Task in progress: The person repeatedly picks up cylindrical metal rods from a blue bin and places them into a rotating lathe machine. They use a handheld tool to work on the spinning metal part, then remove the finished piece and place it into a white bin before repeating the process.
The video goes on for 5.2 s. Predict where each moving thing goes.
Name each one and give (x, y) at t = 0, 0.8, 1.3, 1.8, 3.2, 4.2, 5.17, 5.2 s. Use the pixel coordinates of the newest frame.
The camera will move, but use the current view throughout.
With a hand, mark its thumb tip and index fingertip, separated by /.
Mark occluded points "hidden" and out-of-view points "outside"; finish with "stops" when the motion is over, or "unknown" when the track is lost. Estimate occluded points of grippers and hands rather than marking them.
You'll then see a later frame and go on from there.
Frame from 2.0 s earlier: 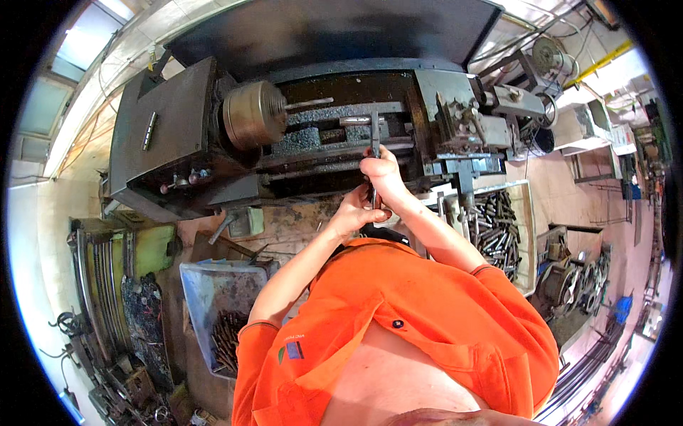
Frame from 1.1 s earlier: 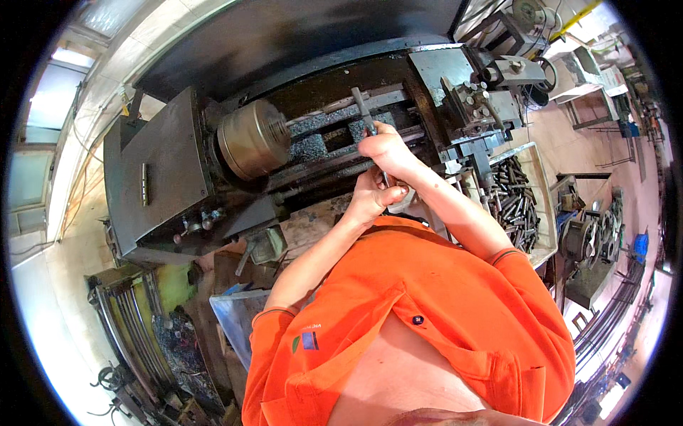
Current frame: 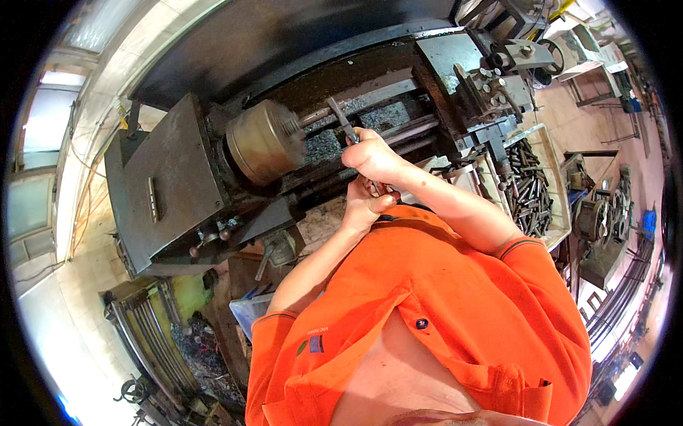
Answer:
metal pliers: (354, 138) (360, 133) (352, 136) (365, 131) (443, 155) (512, 212) (419, 246) (416, 246)
short cylindrical metal rod: (323, 113) (327, 109) (322, 110) (334, 105) (440, 112) hidden hidden hidden
left hand: (400, 196)/(388, 183) (405, 194)/(394, 181) (399, 189)/(392, 179) (403, 183)/(396, 177) (435, 207)/(417, 171) (407, 247)/(396, 233) (298, 350)/(294, 348) (300, 349)/(296, 347)
right hand: (351, 154)/(352, 148) (356, 149)/(357, 145) (349, 148)/(354, 149) (358, 141)/(361, 146) (432, 172)/(423, 147) (514, 213)/(505, 205) (427, 231)/(412, 248) (425, 232)/(409, 247)

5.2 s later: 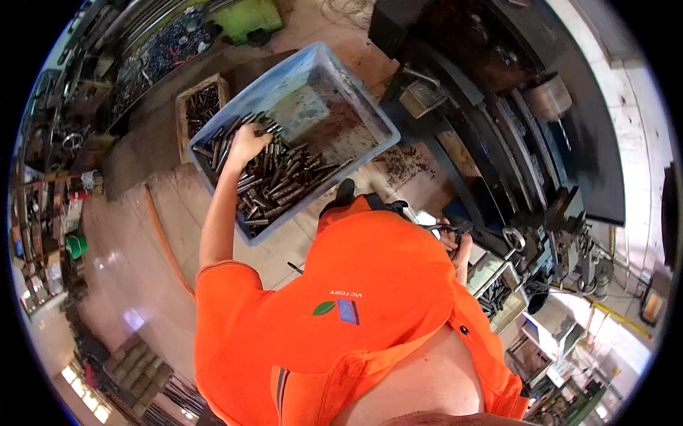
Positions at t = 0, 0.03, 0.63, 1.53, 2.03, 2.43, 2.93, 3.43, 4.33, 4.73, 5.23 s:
metal pliers: (448, 228) (449, 225) (441, 221) (423, 185) (448, 197) (453, 202) (462, 212) (528, 202) (556, 181) (544, 155) (544, 153)
short cylindrical metal rod: hidden hidden (273, 131) (390, 137) (445, 162) (456, 168) (473, 183) (539, 178) (568, 161) (555, 135) (554, 134)
left hand: (271, 135)/(264, 130) (271, 138)/(264, 133) (278, 150)/(275, 143) (372, 140)/(375, 136) (439, 160)/(434, 162) (455, 164)/(446, 165) (476, 173)/(468, 176) (505, 208)/(499, 197) (542, 208)/(536, 202) (534, 187)/(528, 184) (532, 187)/(526, 183)
right hand: (464, 230)/(448, 221) (464, 228)/(448, 219) (455, 222)/(439, 216) (424, 200)/(413, 190) (441, 214)/(436, 204) (442, 212)/(442, 208) (450, 218)/(449, 219) (520, 202)/(520, 200) (549, 176)/(547, 179) (534, 152)/(530, 152) (536, 153)/(533, 154)

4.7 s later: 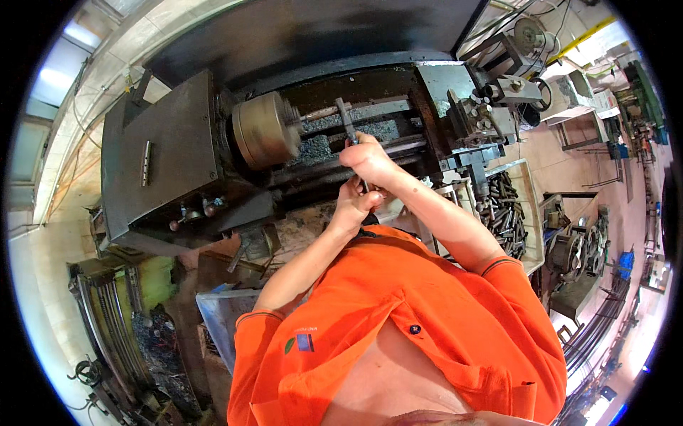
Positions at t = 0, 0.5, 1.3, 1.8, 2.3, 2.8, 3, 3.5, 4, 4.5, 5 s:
metal pliers: (352, 140) (349, 141) (348, 143) (342, 142) (343, 142) (348, 139) (357, 138) (362, 134) (420, 165) (465, 258) (491, 235)
short cylindrical metal rod: (331, 111) (330, 112) (325, 113) (321, 113) (321, 113) (322, 112) (333, 110) (339, 106) (424, 127) hidden hidden
left hand: (380, 193)/(377, 186) (379, 195)/(375, 188) (380, 195)/(376, 189) (371, 194)/(371, 190) (375, 188)/(371, 188) (382, 187)/(375, 185) (381, 187)/(378, 187) (390, 185)/(383, 184) (408, 214)/(393, 183) (424, 262)/(426, 239) (393, 277)/(380, 266)
right hand: (344, 156)/(347, 148) (344, 158)/(348, 154) (343, 154)/(346, 146) (337, 156)/(342, 153) (339, 152)/(340, 146) (344, 150)/(347, 149) (348, 148)/(353, 149) (356, 145)/(358, 146) (411, 178)/(403, 155) (462, 254)/(451, 251) (501, 218)/(483, 214)

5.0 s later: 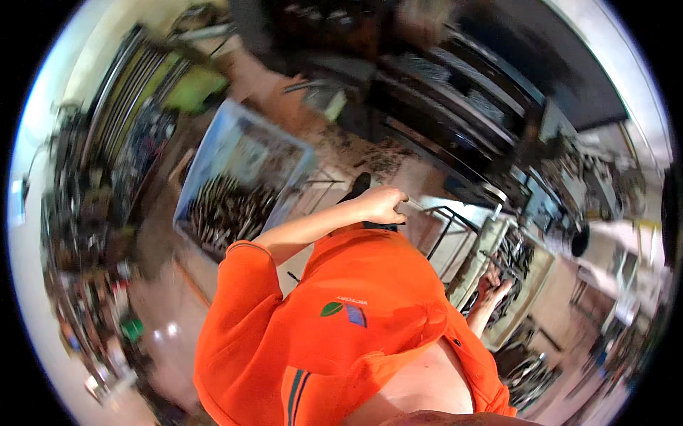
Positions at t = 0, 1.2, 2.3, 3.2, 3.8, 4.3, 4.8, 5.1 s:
metal pliers: (490, 279) (394, 213) (363, 190) (390, 198) (487, 142) (500, 115) (494, 98) (466, 81)
short cylindrical metal rod: hidden hidden (340, 160) (381, 164) (492, 107) (504, 83) (495, 67) (467, 50)
left hand: (404, 218)/(400, 203) (267, 199)/(265, 195) (322, 161)/(326, 162) (367, 156)/(372, 159) (437, 157)/(443, 147) (487, 159)/(486, 148) (482, 142)/(480, 142) (457, 130)/(456, 125)
right hand: (509, 273)/(499, 256) (414, 208)/(395, 207) (363, 208)/(357, 202) (375, 213)/(385, 210) (474, 145)/(474, 141) (489, 114)/(489, 110) (480, 99)/(481, 100) (454, 84)/(456, 88)

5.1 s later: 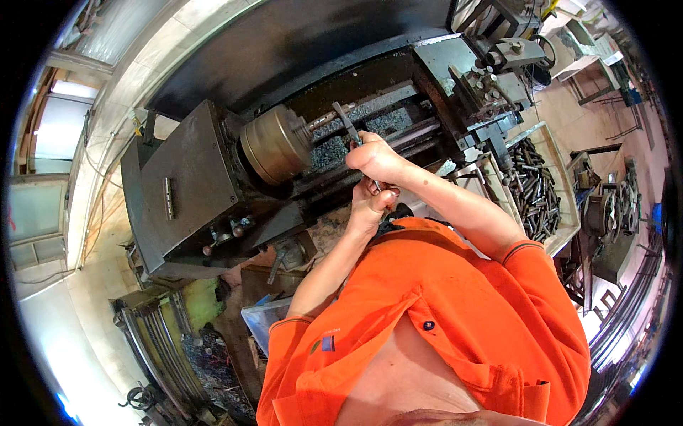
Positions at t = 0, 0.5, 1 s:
metal pliers: (356, 142) (362, 139) (371, 134)
short cylindrical metal rod: (327, 117) (333, 116) (342, 112)

